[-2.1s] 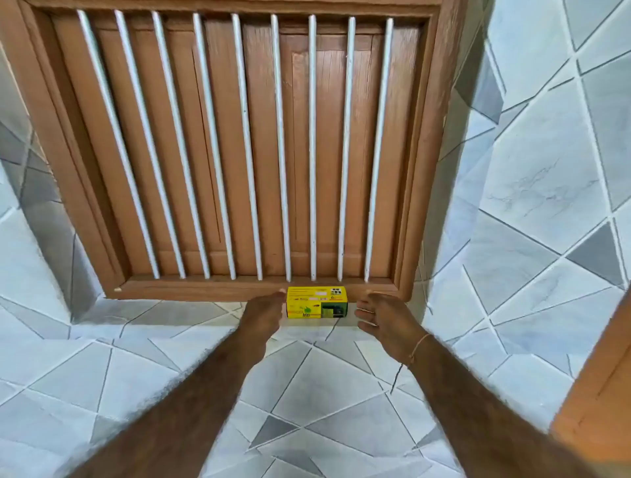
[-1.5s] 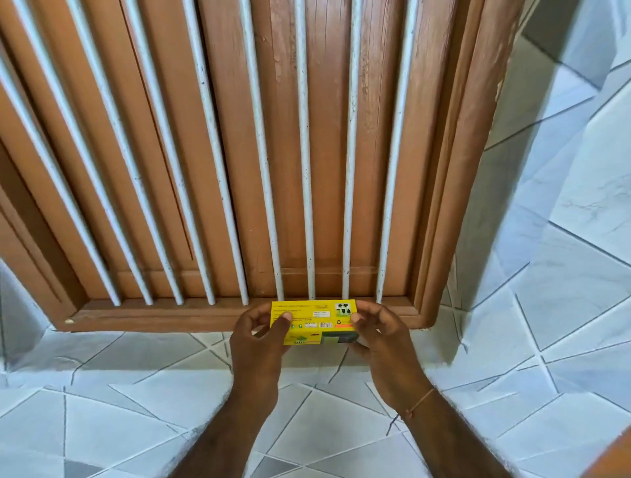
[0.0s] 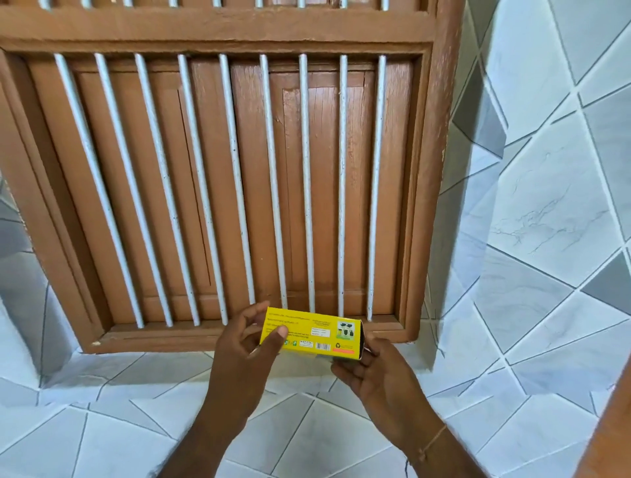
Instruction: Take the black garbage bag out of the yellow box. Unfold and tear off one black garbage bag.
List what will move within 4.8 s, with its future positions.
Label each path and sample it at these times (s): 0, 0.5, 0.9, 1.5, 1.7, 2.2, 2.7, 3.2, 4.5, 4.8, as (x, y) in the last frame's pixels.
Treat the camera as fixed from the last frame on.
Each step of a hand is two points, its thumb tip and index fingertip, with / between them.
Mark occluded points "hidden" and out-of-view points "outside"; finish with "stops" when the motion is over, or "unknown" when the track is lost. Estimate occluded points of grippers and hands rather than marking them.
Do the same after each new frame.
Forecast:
yellow cardboard box: (312, 333) (313, 334) (306, 333) (260, 309) (263, 347) stops
roll of black garbage bags: hidden hidden hidden (358, 364) (371, 360) (341, 386) (320, 364) (312, 373) (402, 458) outside
single black garbage bag: hidden hidden hidden hidden hidden hidden hidden hidden (341, 415) (346, 453)
left hand: (282, 326)/(273, 305) (285, 328)/(276, 305) (282, 319)/(271, 296) (240, 292)/(229, 285) (240, 338)/(231, 338) (318, 360)/(318, 346) (303, 363)/(318, 373) (299, 364)/(314, 362) (296, 378)/(307, 360) (280, 389)/(293, 392)
right hand: (365, 338)/(343, 332) (365, 342)/(347, 332) (343, 365)/(338, 361) (363, 374)/(365, 366) (379, 371)/(382, 358) (355, 377)/(358, 360) (318, 372)/(310, 362) (315, 371)/(305, 367) (379, 427)/(370, 408) (410, 470)/(394, 451)

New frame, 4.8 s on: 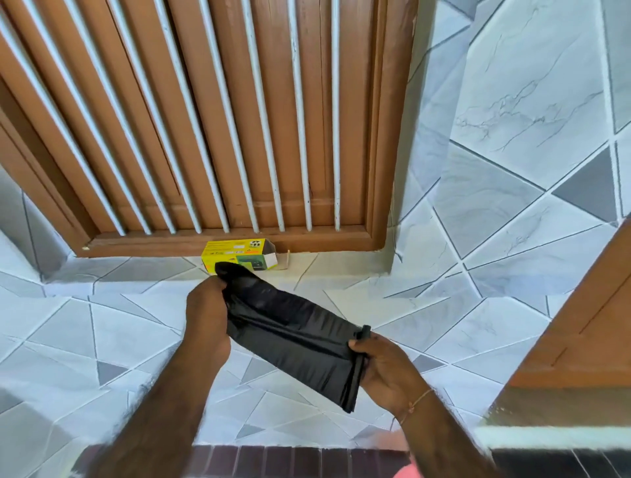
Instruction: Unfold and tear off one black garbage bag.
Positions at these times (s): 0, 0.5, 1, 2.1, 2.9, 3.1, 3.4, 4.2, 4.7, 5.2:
roll of black garbage bags: (357, 369) outside outside outside outside outside outside outside outside outside
single black garbage bag: (289, 333) (247, 445) outside outside outside outside outside outside outside outside
left hand: (228, 281)/(240, 283) (153, 354)/(159, 371) outside outside outside outside (225, 472)/outside (207, 473)/outside (180, 465)/outside (179, 464)/outside
right hand: (346, 348)/(339, 335) (339, 464)/(332, 432) outside outside outside outside outside outside outside outside

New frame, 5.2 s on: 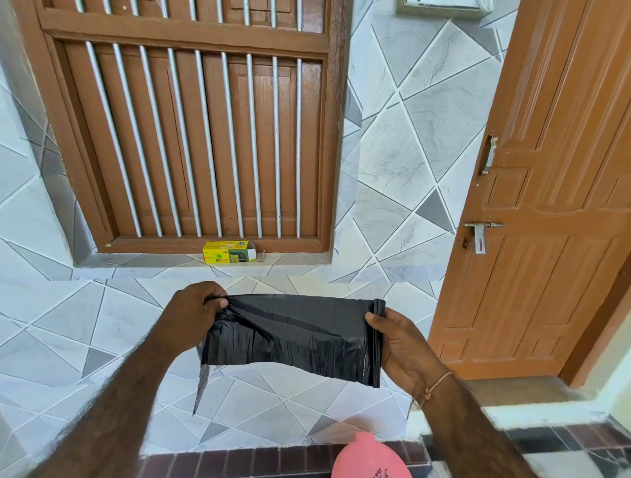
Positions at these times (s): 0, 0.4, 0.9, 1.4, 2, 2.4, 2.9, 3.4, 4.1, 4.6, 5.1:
roll of black garbage bags: (376, 343) (365, 339) (358, 335) (347, 340) (339, 346) (337, 346) (344, 345) (342, 337) (351, 327) (395, 284) (336, 280)
single black garbage bag: (264, 333) (265, 348) (302, 394) (295, 376) (311, 381) (303, 368) (304, 371) (303, 365) (320, 355) (307, 356) (272, 345)
left hand: (221, 299)/(225, 306) (240, 300)/(245, 297) (320, 309)/(321, 315) (321, 305)/(323, 311) (325, 307)/(324, 310) (325, 300)/(326, 308) (322, 300)/(324, 309) (324, 296)/(327, 304) (331, 286)/(338, 294) (287, 270)/(296, 279) (271, 279)/(269, 280)
right hand: (365, 317)/(356, 310) (351, 313)/(343, 307) (341, 307)/(333, 307) (335, 306)/(324, 303) (328, 309)/(325, 304) (332, 303)/(327, 303) (333, 304)/(330, 298) (333, 298)/(333, 295) (344, 289)/(341, 284) (396, 256)/(398, 251) (350, 263)/(348, 263)

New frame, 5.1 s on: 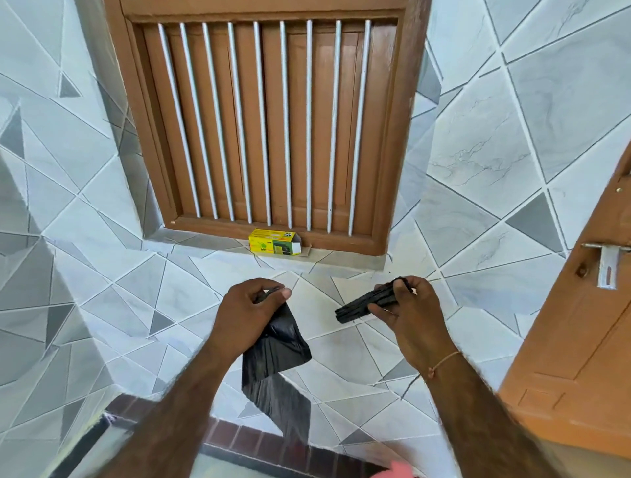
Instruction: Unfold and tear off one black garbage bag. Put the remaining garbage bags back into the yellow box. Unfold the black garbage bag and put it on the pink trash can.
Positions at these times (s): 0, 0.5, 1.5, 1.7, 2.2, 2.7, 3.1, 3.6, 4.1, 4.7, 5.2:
yellow cardboard box: (274, 242) (274, 242) (276, 239) (276, 233) (269, 227) (275, 223) (280, 222) (284, 221) (291, 240) (282, 244) (274, 248)
roll of black garbage bags: (373, 301) (318, 241) (305, 235) (297, 233) (283, 221) hidden hidden hidden hidden hidden hidden
single black garbage bag: (276, 370) (251, 289) (257, 269) (253, 265) (240, 264) (246, 261) (252, 259) (254, 259) (250, 257) (275, 234) (334, 245)
left hand: (289, 290)/(287, 290) (265, 245)/(260, 245) (277, 244)/(280, 224) (276, 239)/(277, 220) (266, 235)/(268, 212) (271, 231)/(273, 206) (278, 230)/(279, 205) (283, 228)/(283, 204) (273, 221)/(274, 217) (270, 189)/(274, 189) (324, 178)/(336, 172)
right hand: (394, 282)/(392, 282) (322, 241)/(325, 231) (304, 236)/(305, 231) (302, 231)/(308, 223) (296, 229)/(290, 221) (288, 218)/(304, 211) (295, 216)/(295, 213) (294, 219)/(294, 214) (303, 239)/(306, 242) (257, 269)/(266, 256) (301, 322)/(306, 322)

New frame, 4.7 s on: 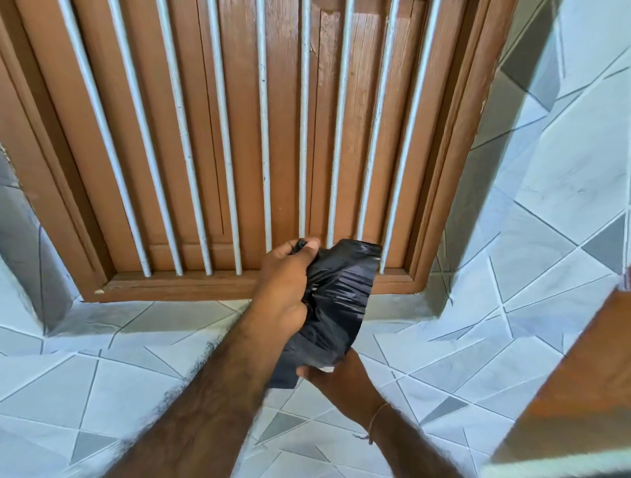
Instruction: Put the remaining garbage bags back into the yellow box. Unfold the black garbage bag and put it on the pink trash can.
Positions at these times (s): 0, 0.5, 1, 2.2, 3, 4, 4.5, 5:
yellow cardboard box: (321, 312) (325, 329) stops
single black garbage bag: (330, 310) (495, 346) outside hidden hidden hidden hidden hidden
left hand: (320, 242)/(325, 242) (510, 248)/(535, 239) (391, 440)/(318, 423) unknown
right hand: (300, 366)/(306, 339) (425, 460)/(433, 457) outside unknown

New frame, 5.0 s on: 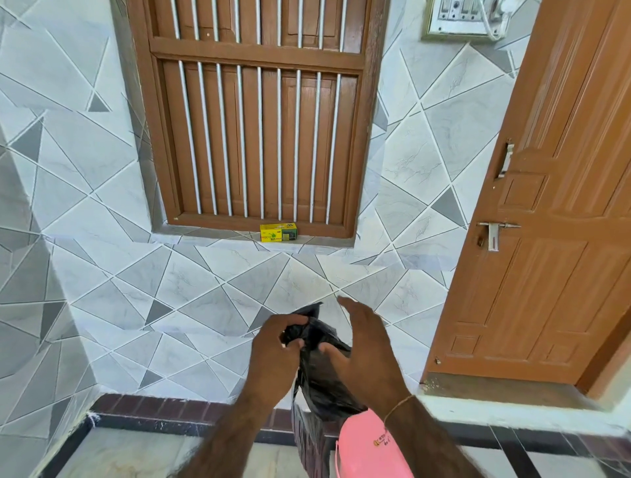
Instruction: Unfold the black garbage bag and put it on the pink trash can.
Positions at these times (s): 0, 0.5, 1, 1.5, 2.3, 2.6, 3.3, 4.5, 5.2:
single black garbage bag: (318, 386) (309, 376) (319, 410) (298, 404) (324, 397) (318, 410) (337, 393) (323, 388) (356, 262)
left hand: (299, 342)/(307, 323) (241, 358)/(245, 349) (307, 337)/(319, 316) (242, 374)/(242, 363) (282, 336)/(308, 328) (285, 361)/(271, 349) (281, 361)/(284, 371) (273, 357)/(285, 352) (253, 277)/(254, 242)
right hand: (324, 343)/(335, 300) (405, 346)/(397, 332) (315, 358)/(308, 329) (382, 375)/(384, 359) (349, 351)/(353, 349) (365, 360)/(358, 358) (396, 368)/(406, 350) (353, 377)/(376, 360) (430, 289)/(429, 276)

